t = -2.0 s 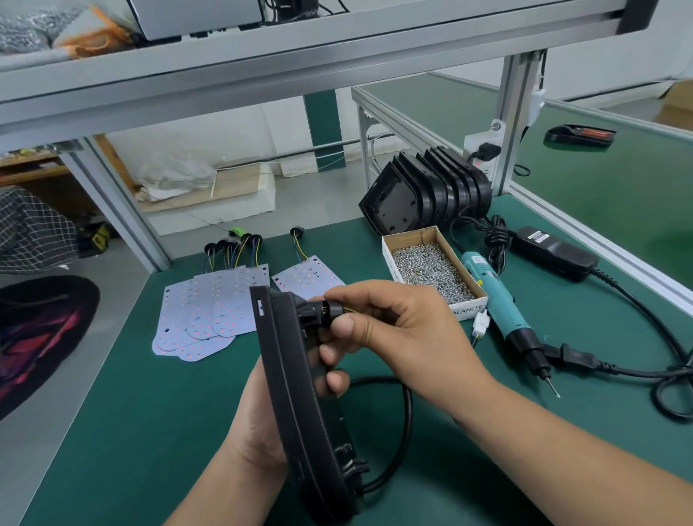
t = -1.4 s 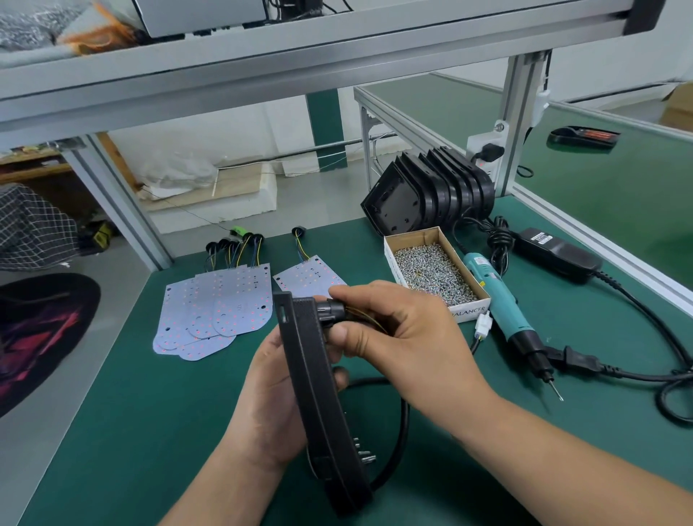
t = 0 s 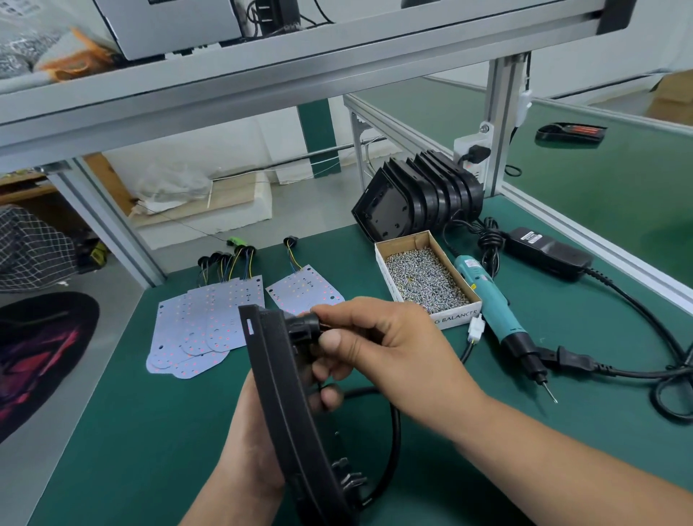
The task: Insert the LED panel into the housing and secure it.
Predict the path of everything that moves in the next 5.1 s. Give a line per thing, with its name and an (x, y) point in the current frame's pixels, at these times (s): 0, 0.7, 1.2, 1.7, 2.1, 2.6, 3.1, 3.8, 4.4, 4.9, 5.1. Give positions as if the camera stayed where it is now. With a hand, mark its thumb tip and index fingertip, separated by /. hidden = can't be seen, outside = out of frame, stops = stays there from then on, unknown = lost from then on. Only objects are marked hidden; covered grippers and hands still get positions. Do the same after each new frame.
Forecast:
black lamp housing with LED panel: (298, 418) (317, 422) (286, 416) (325, 393) (290, 347) (303, 355) (342, 400) (339, 401) (353, 418) stops
teal electric screwdriver: (498, 314) (498, 314) (498, 314) (498, 314) (498, 314) (498, 314) (493, 307) (488, 299) (529, 265) (527, 252) (524, 250)
right hand: (329, 336)/(310, 323) (337, 333)/(316, 318) (330, 335)/(310, 308) (341, 325)/(327, 318) (354, 423)/(393, 396) (372, 349)/(369, 367) (422, 282)/(420, 290) (480, 303)/(506, 293) (526, 276)/(521, 286) (526, 256)/(506, 256) (515, 250)/(499, 258)

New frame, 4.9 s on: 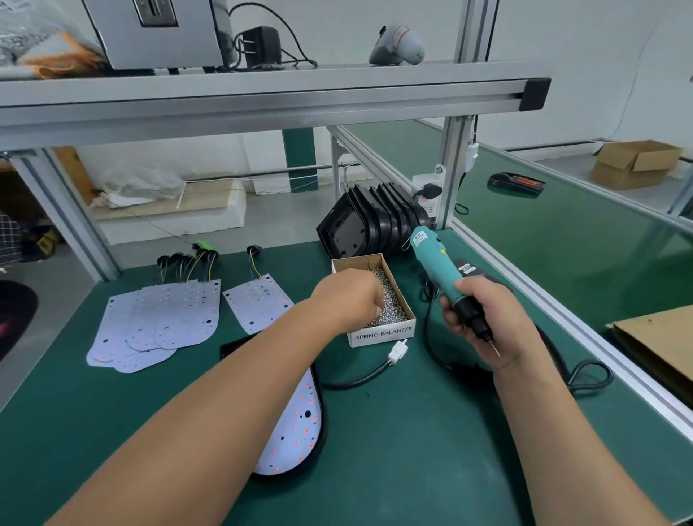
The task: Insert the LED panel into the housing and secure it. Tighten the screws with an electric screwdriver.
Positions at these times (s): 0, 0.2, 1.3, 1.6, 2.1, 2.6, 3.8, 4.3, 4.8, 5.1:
black lamp housing with LED panel: (295, 423) (295, 423) (295, 423) (295, 423) (295, 423) (295, 423) (295, 423) (277, 397) (283, 400) (281, 402)
teal electric screwdriver: (450, 280) (447, 278) (459, 276) (379, 260) (373, 280) (366, 283) (363, 292) (344, 301) (306, 317) (283, 324)
small silver screw: hidden hidden hidden (270, 338) (284, 364) (292, 374) (287, 375) (284, 399) (275, 434) (268, 444)
left hand: (369, 307)/(376, 312) (374, 302)/(386, 302) (288, 300)/(291, 301) (255, 349)/(250, 344) (274, 370)/(286, 363) (283, 382)/(296, 366) (281, 382)/(288, 369) (240, 349)/(223, 374) (264, 368)/(245, 379) (262, 367)/(247, 381)
right hand: (453, 283)/(439, 282) (446, 277)/(433, 283) (483, 250)/(415, 259) (365, 234)/(361, 233) (370, 253)/(364, 257) (360, 255)/(352, 262) (351, 265)/(356, 267) (330, 278)/(336, 279) (296, 305)/(295, 295) (272, 324)/(274, 310)

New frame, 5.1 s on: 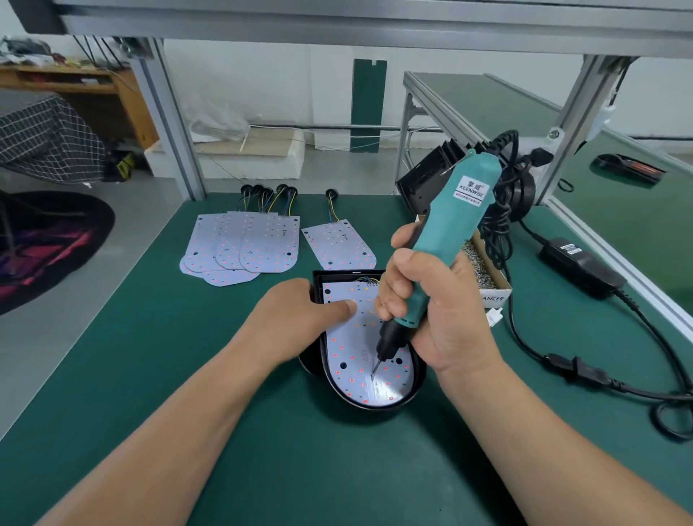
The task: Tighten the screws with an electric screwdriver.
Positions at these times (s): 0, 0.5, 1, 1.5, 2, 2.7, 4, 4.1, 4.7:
teal electric screwdriver: (442, 247) (451, 248) (445, 252) (482, 242) (504, 236) (509, 235) (511, 239) (511, 239) (463, 245)
small silver screw: (372, 374) (371, 374) (370, 375) (380, 350) (388, 333) (388, 326) (384, 322) (384, 323) (375, 362)
left hand: (351, 304)/(327, 316) (351, 304)/(331, 317) (353, 303)/(331, 316) (336, 275)/(311, 273) (384, 345)/(391, 324) (383, 331)/(386, 338) (379, 325)/(386, 297) (350, 290)/(355, 266) (354, 303)/(337, 309)
right hand: (390, 257)/(393, 243) (407, 249)/(405, 238) (404, 251)/(403, 239) (441, 230)/(444, 221) (470, 219)/(475, 211) (477, 217)/(483, 210) (477, 217)/(483, 218) (476, 218)/(482, 220) (422, 241)/(424, 232)

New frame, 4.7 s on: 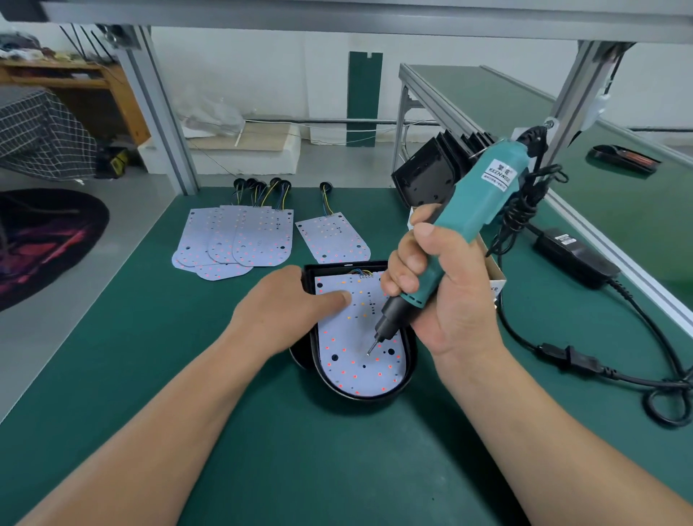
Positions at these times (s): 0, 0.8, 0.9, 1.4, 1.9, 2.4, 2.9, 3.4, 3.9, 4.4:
black lamp housing with LED panel: (360, 331) (354, 332) (352, 333) (348, 336) (363, 336) (374, 339) stops
teal electric screwdriver: (455, 234) (434, 234) (429, 230) (418, 238) (467, 226) (534, 220) (527, 224) (513, 226) (520, 224) (514, 220)
small silver screw: (368, 354) (364, 364) (364, 364) (363, 365) (380, 376) stops
left hand: (347, 295)/(331, 301) (345, 297)/(320, 309) (345, 295)/(324, 308) (338, 305)/(308, 307) (358, 299)/(321, 314) (303, 278)/(323, 262) (352, 275)/(367, 281) (384, 294)/(383, 302) (382, 308)/(386, 299) (376, 306)/(379, 293)
right hand: (413, 231)/(415, 221) (379, 255)/(378, 240) (370, 260)/(371, 247) (350, 283)/(367, 274) (389, 277)/(377, 238) (507, 201)/(516, 195) (503, 200)/(509, 196) (486, 203)/(490, 198) (491, 202)/(495, 195) (479, 196)/(484, 192)

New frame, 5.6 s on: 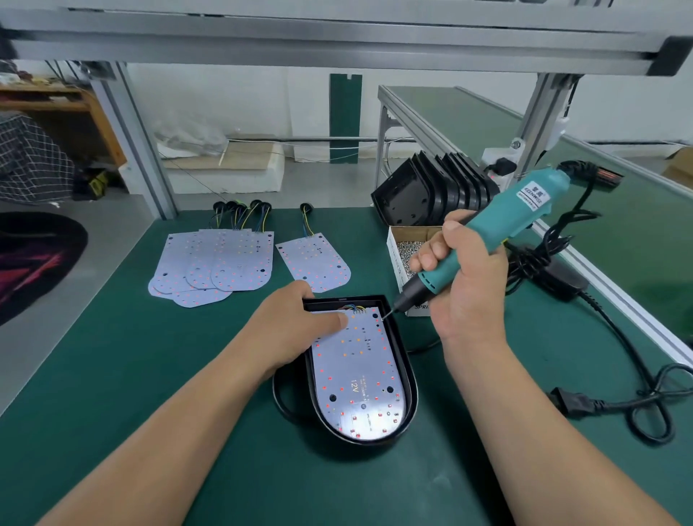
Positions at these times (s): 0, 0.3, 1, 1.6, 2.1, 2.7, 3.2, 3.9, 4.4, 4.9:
teal electric screwdriver: (483, 235) (473, 234) (418, 226) (485, 235) (461, 248) (463, 246) (483, 241) (492, 239) (484, 241) (472, 240)
left hand: (346, 317)/(313, 316) (345, 317)/(313, 315) (345, 317)/(313, 313) (261, 286)/(267, 263) (295, 283)/(306, 258) (281, 283)/(289, 273) (339, 312)/(354, 304) (351, 319)/(355, 309) (354, 323)/(364, 312) (342, 319)/(349, 309)
right hand: (441, 226)/(448, 224) (428, 231)/(436, 227) (369, 245)/(380, 248) (457, 217)/(460, 215) (432, 228)/(436, 223) (431, 231)/(437, 223) (456, 218)/(459, 212) (466, 215)/(468, 211) (457, 217)/(461, 212) (446, 213)/(448, 220)

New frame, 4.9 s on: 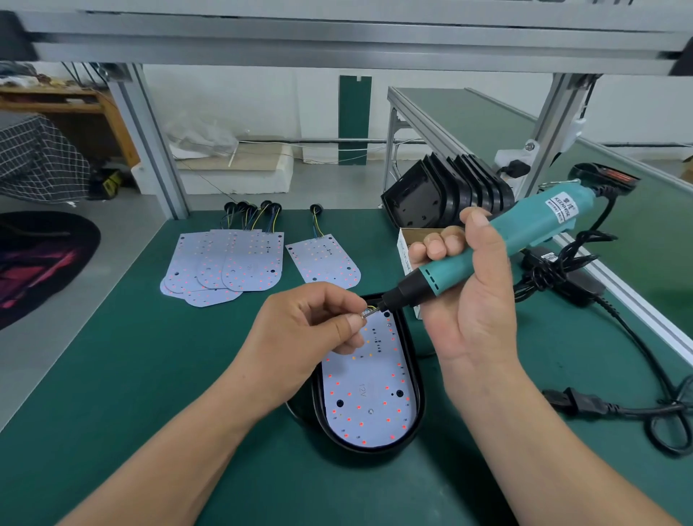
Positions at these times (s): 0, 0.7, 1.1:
teal electric screwdriver: (487, 242) (459, 238) (439, 238)
small silver screw: (363, 316) (345, 320) (341, 332)
left hand: (353, 320)/(361, 310) (346, 361)/(326, 293) (347, 357)/(340, 306)
right hand: (460, 214)/(463, 221) (420, 219)/(428, 223) (395, 233)/(402, 229)

